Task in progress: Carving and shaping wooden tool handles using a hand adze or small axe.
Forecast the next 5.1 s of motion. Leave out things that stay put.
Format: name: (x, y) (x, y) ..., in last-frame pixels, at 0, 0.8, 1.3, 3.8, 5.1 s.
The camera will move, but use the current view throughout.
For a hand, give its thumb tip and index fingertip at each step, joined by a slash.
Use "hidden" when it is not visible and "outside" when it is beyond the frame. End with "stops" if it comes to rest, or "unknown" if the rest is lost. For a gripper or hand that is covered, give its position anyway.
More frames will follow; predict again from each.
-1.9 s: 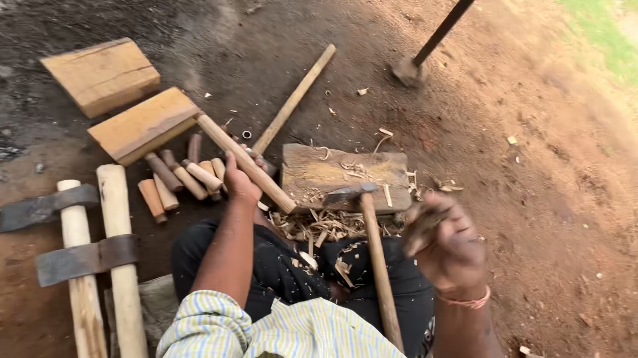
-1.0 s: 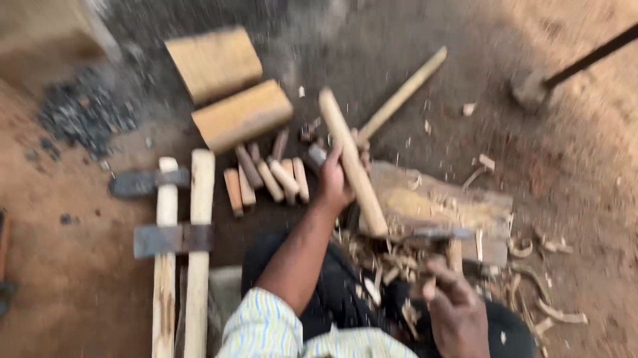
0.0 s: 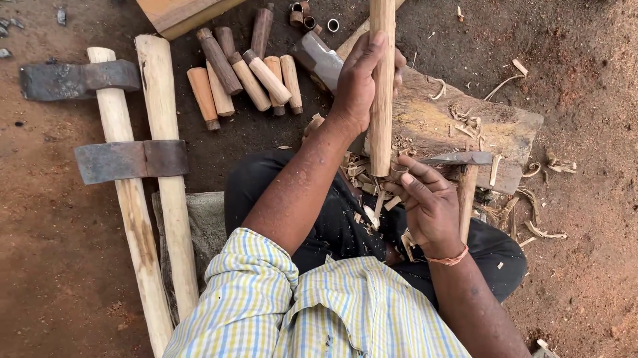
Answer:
long wooden tool handle: (382, 66) (377, 72) (375, 68) (326, 39) (316, 70)
hand adze with wooden haft: (466, 204) (466, 204) (466, 204) (466, 204) (438, 203)
small metal ferrule ring: (399, 171) (395, 170) (397, 164) (507, 150) (507, 150)
left hand: (380, 37)/(395, 44) (378, 46)/(388, 48) (381, 56)/(376, 43) (303, 2)/(330, 15) (334, 51)/(326, 52)
right hand: (408, 177)/(402, 161) (401, 174)/(397, 159) (394, 166)/(398, 149) outside/(346, 319) (423, 201)/(437, 158)

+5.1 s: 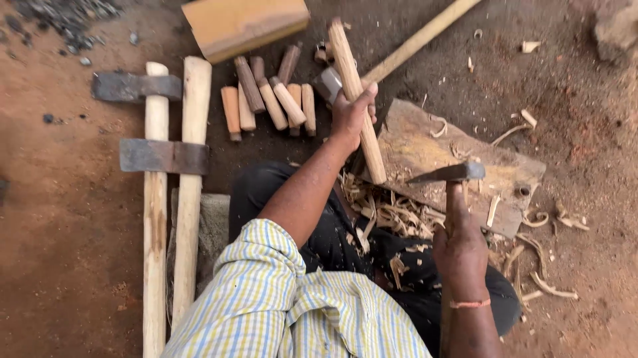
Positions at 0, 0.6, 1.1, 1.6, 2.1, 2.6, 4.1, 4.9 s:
long wooden tool handle: (357, 101) (348, 101) (345, 102) (341, 100) (350, 100) (362, 108) (365, 107) (367, 109)
hand adze with wooden haft: (456, 224) (454, 209) (454, 208) (462, 228) (462, 228) (430, 224) (404, 213) (451, 235)
left hand: (375, 87)/(367, 88) (361, 78)/(352, 76) (357, 80)/(348, 78) (354, 77)/(345, 75) (366, 83)/(361, 83) (378, 96)/(368, 89) (382, 99)/(372, 93) (385, 102)/(373, 95)
right hand: (443, 228)/(458, 188) (434, 214)/(455, 172) (427, 212)/(458, 175) (419, 261)/(443, 260) (442, 254)/(467, 249) (430, 245)/(463, 197) (412, 230)/(426, 179) (444, 253)/(473, 199)

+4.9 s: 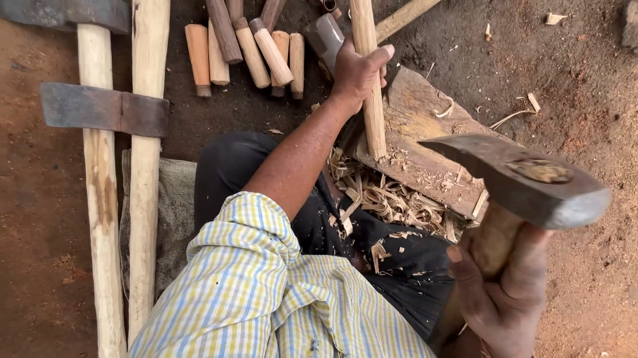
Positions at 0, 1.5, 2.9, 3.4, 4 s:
long wooden tool handle: (366, 52) (372, 46) (378, 39) (375, 46) (366, 41)
hand adze with wooden haft: (493, 249) (473, 230) (428, 205) (419, 207) (423, 202)
left hand: (390, 46)/(374, 34) (393, 42)/(386, 40) (398, 45)/(391, 31) (397, 48)/(394, 38) (389, 43)/(383, 28)
right hand: (441, 240)/(492, 187) (441, 235)/(500, 186) (409, 209)/(450, 156) (431, 216)/(492, 162) (412, 204)/(448, 155)

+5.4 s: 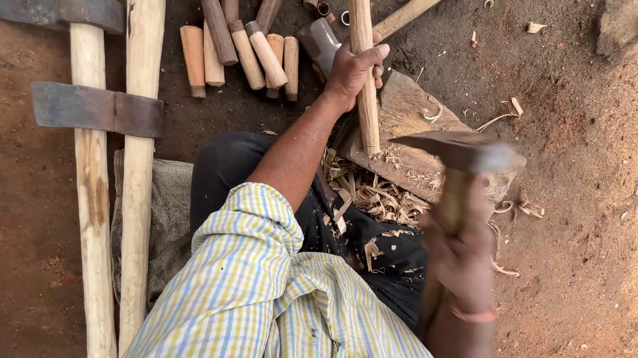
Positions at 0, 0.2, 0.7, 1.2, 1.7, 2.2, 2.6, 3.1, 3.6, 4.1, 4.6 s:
long wooden tool handle: (363, 50) (366, 44) (366, 47) (365, 48) (363, 47) (371, 44) (371, 44) (377, 51) (395, 55) (417, 58) (424, 49)
hand adze with wooden haft: (452, 214) (419, 196) (428, 198) (416, 198) (415, 198) (434, 202) (430, 198) (460, 201) stops
small metal ferrule ring: (486, 183) (486, 183) (486, 183) (486, 183) (486, 183) (486, 183) (486, 183) (486, 183) (485, 191) (437, 171) (426, 159)
left hand: (388, 50)/(381, 39) (390, 39)/(376, 38) (389, 44)/(379, 36) (388, 41)/(376, 37) (387, 45)/(378, 44) (395, 50)/(382, 45) (394, 49)/(381, 43) (374, 28)/(390, 30) (400, 50)/(413, 53) (425, 50)/(437, 54) (436, 39)/(443, 45)
right hand: (432, 223)/(498, 177) (405, 204)/(437, 153) (407, 204)/(445, 152) (397, 202)/(428, 149) (410, 207)/(444, 157) (421, 211)/(455, 164) (415, 201)/(452, 153) (475, 211)/(492, 198) (471, 189)/(480, 180) (407, 182)/(405, 164) (412, 166)/(407, 151)

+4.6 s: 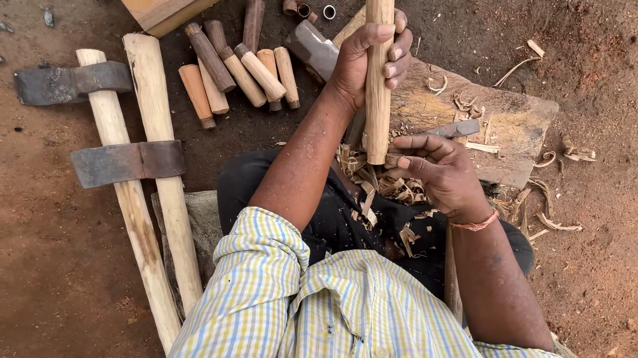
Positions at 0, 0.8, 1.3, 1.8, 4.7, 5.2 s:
long wooden tool handle: (379, 42) (365, 33) (352, 30) (345, 25) (346, 50) (348, 42)
small metal ferrule ring: (393, 160) (398, 152) (524, 137) (515, 154) stops
left hand: (385, 30)/(400, 30) (356, 32)/(378, 30) (363, 10)/(366, 8) (373, 34)/(365, 31) (368, 72)/(348, 17) (374, 64)/(354, 10)
right hand: (404, 158)/(397, 143) (386, 174)/(397, 139) (520, 142)/(539, 132) (443, 175)/(452, 161) unknown

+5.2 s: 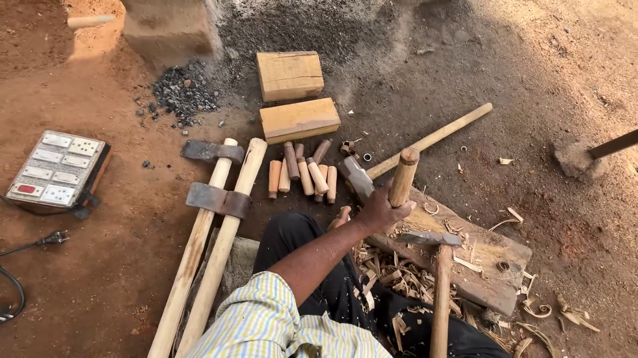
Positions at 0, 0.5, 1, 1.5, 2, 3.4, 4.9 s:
long wooden tool handle: (399, 193) (399, 189) (405, 191) (410, 185) (408, 183) (408, 177) (414, 174)
left hand: (413, 206)/(405, 179) (412, 205)/(403, 179) (418, 206)/(411, 185) (422, 200)/(413, 179) (420, 198)/(409, 175) (422, 191)/(413, 168) (425, 184)/(406, 163)

